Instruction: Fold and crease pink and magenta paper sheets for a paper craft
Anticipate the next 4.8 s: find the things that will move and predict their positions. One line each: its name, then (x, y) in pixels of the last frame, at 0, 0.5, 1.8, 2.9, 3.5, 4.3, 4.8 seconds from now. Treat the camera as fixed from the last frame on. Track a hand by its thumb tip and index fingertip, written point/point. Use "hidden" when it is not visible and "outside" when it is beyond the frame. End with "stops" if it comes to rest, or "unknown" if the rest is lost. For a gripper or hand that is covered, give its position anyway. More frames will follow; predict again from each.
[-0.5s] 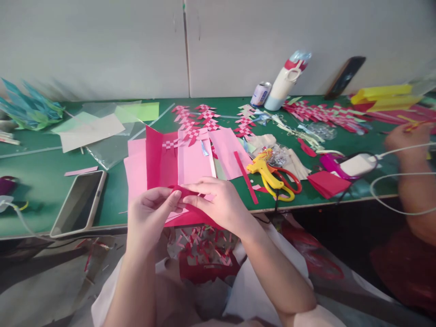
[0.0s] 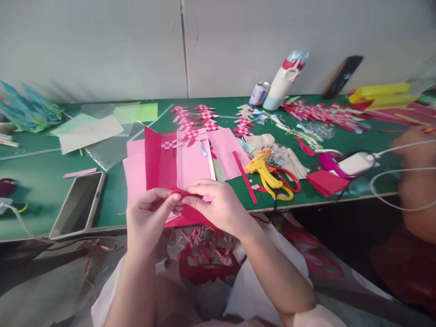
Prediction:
left hand: (177, 196)/(172, 197) (180, 196)/(177, 197) (179, 194)/(175, 194) (183, 196)/(179, 202) (181, 199)/(178, 201) (180, 199)/(177, 201) (193, 207)/(192, 206)
right hand: (183, 199)/(179, 199) (182, 198)/(179, 198) (186, 197)/(183, 198) (188, 198)/(188, 199) (192, 202)/(192, 199) (198, 200)/(200, 200) (202, 204)/(200, 208)

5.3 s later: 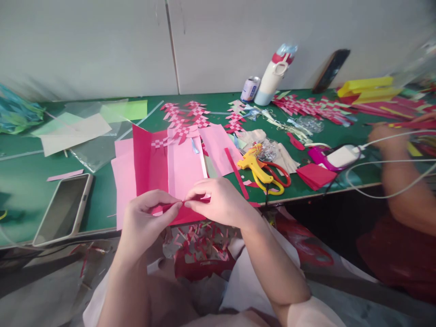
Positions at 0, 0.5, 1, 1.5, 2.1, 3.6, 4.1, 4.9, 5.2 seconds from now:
long narrow magenta paper sheet: (183, 213) (180, 210) (185, 211) (195, 208) (191, 211) (183, 229) (183, 227) (185, 237) (186, 234)
left hand: (180, 204)/(178, 206) (173, 199)/(170, 200) (175, 201)/(173, 200) (171, 193)/(174, 192) (177, 197)/(175, 198) (185, 217)/(187, 222) (184, 217)/(184, 223) (191, 225)/(187, 227) (192, 223)/(191, 225)
right hand: (188, 202)/(185, 206) (189, 200)/(190, 203) (187, 198)/(188, 203) (190, 194)/(191, 197) (184, 198)/(184, 199) (193, 216)/(191, 217) (198, 213)/(196, 213) (201, 222)/(200, 222) (199, 219)/(200, 220)

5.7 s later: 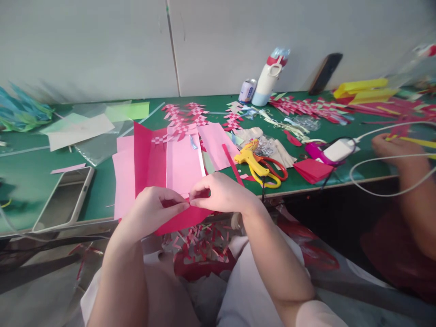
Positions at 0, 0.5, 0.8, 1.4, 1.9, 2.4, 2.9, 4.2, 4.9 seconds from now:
long narrow magenta paper sheet: (181, 217) (184, 213) (184, 212) (178, 224) (176, 227) (175, 228) (181, 218) (177, 218) (173, 219)
left hand: (187, 205)/(185, 210) (182, 206)/(179, 212) (181, 209)/(181, 213) (178, 212)/(182, 217) (183, 214)/(182, 218) (183, 212)/(184, 217) (180, 213)/(177, 216) (185, 207)/(184, 211) (179, 204)/(174, 212)
right hand: (194, 202)/(193, 207) (202, 204)/(201, 203) (196, 207)/(196, 208) (193, 211)/(193, 214) (193, 211)/(192, 217) (192, 214)/(192, 215) (198, 208)/(196, 207) (204, 212)/(196, 196) (206, 188)/(207, 194)

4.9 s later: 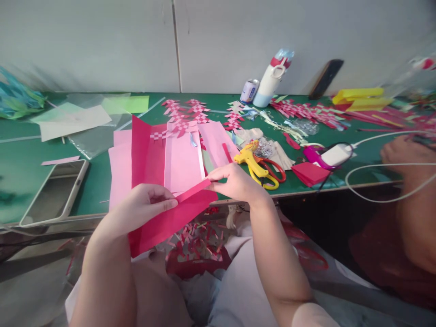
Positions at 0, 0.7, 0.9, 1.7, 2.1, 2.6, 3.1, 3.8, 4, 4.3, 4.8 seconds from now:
left hand: (178, 202)/(172, 209) (174, 206)/(171, 211) (179, 210)/(176, 216) (180, 209)/(176, 217) (182, 208)/(180, 214) (182, 209)/(182, 216) (178, 207)/(176, 215) (182, 206)/(179, 213) (182, 206)/(180, 213) (182, 206)/(174, 218) (186, 204)/(182, 210)
right hand: (206, 187)/(206, 193) (207, 183)/(196, 184) (190, 212)/(187, 204) (192, 205)/(191, 209) (192, 204)/(190, 209) (192, 206)/(192, 211) (192, 208)/(189, 205) (193, 202)/(189, 202) stops

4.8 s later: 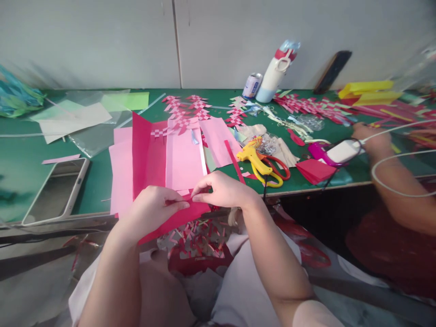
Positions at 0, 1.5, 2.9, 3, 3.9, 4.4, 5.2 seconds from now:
long narrow magenta paper sheet: (170, 221) (164, 223) (183, 212) (185, 211) (209, 191) (198, 201) (193, 212)
left hand: (187, 203)/(184, 209) (189, 196)/(189, 201) (193, 195)/(190, 205) (193, 196)/(190, 206) (181, 200)/(179, 208) (174, 190)/(171, 190) (175, 183)/(170, 192)
right hand: (194, 199)/(192, 201) (195, 191)/(194, 193) (200, 174)/(206, 181) (203, 171)/(210, 179) (236, 156)/(237, 162) (218, 194)/(215, 193) (174, 188)/(177, 193)

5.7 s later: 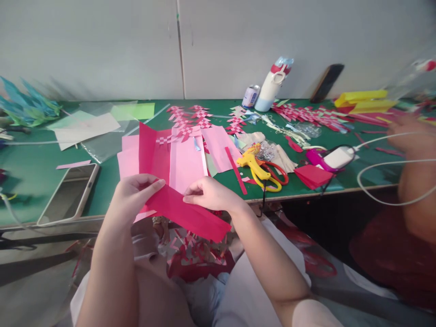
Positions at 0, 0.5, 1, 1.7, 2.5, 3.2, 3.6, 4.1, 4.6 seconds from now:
long narrow magenta paper sheet: (185, 211) (183, 202) (172, 194) (167, 191) (156, 182) (151, 180) (148, 179) (170, 197) (192, 208)
left hand: (166, 182)/(161, 188) (157, 171)/(156, 169) (172, 173)/(166, 171) (168, 167)/(160, 164) (156, 164)/(148, 162) (149, 160)/(142, 159) (146, 160)/(140, 160) (173, 174)/(170, 173) (200, 194)/(189, 201)
right hand: (183, 200)/(184, 204) (185, 191)/(184, 194) (177, 189)/(177, 191) (177, 189)/(179, 193) (180, 198)/(181, 201) (186, 198)/(191, 204) (188, 200)/(193, 206) (199, 177)/(194, 183) (194, 180)/(199, 177)

